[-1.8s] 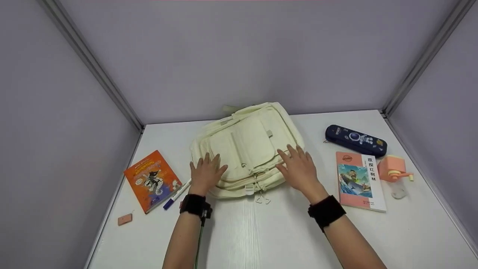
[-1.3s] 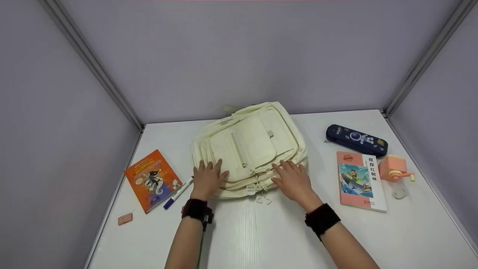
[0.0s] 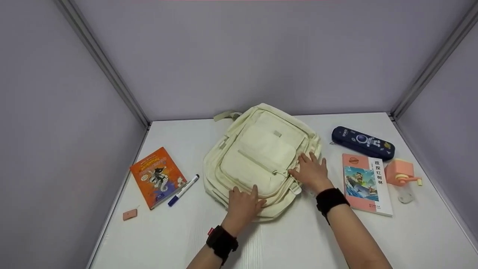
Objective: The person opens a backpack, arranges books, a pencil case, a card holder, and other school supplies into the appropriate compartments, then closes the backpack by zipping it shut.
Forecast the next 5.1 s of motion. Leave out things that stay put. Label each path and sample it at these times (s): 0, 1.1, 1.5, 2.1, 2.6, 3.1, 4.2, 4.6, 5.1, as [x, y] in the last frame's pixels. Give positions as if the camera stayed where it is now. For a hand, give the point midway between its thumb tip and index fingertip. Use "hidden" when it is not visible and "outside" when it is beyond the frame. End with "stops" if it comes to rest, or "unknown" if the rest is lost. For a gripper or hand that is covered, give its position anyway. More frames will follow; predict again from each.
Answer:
left hand: [259, 193] [241, 173] [244, 175] [250, 178] [250, 176] stops

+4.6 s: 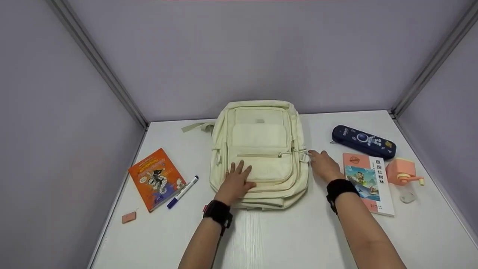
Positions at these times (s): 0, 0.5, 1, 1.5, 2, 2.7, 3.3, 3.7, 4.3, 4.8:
right hand: [309, 157] [307, 157] [310, 156] [306, 160] [309, 168] [304, 167] [308, 180] [309, 188] [304, 193] [303, 191]

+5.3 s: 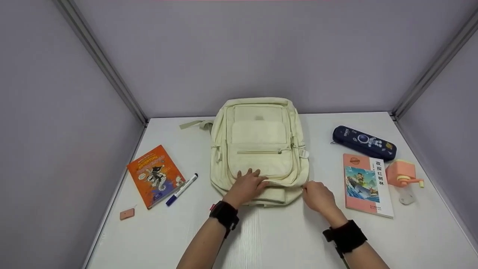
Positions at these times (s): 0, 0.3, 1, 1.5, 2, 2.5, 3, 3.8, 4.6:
left hand: [267, 181] [267, 177] [267, 177] [268, 176] [271, 189] [270, 191] [269, 192] [256, 193] [238, 191]
right hand: [304, 194] [294, 194] [272, 194] [275, 194] [274, 197] [273, 192] [269, 182] stops

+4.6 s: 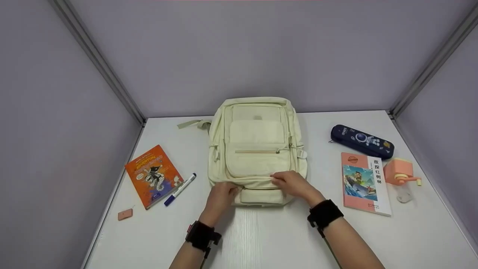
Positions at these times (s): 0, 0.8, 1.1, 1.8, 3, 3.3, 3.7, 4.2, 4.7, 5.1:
left hand: [236, 191] [206, 188] [204, 186] [207, 188] [204, 162] [204, 160] [204, 159] [205, 158] [217, 157] [244, 177]
right hand: [270, 180] [273, 183] [270, 180] [252, 188] [256, 191] [256, 191] unknown

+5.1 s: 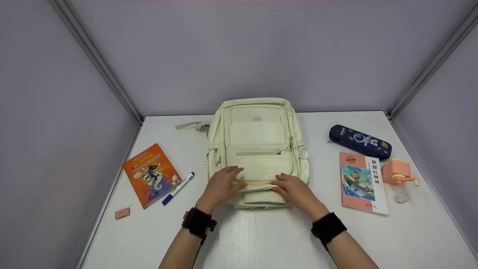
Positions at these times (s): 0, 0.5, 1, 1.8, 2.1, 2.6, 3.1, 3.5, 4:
pink and white illustrated book: [363, 182] [363, 182] [363, 182] [363, 182] [363, 182] [363, 182] [363, 182] [363, 182] [345, 178]
left hand: [243, 176] [246, 187] [246, 178] [233, 146] [232, 139] [233, 136] [230, 134] stops
right hand: [271, 187] [273, 182] [277, 176] [302, 152] [302, 150] [300, 139] [327, 161] [347, 186] [331, 186]

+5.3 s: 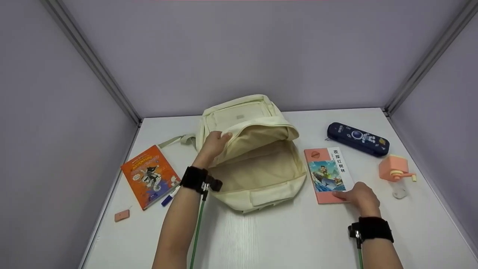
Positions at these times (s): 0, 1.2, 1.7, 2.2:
pink and white illustrated book: [330, 175] [331, 174] [340, 172] [343, 162]
right hand: [344, 195] [347, 191] [359, 172] [365, 163]

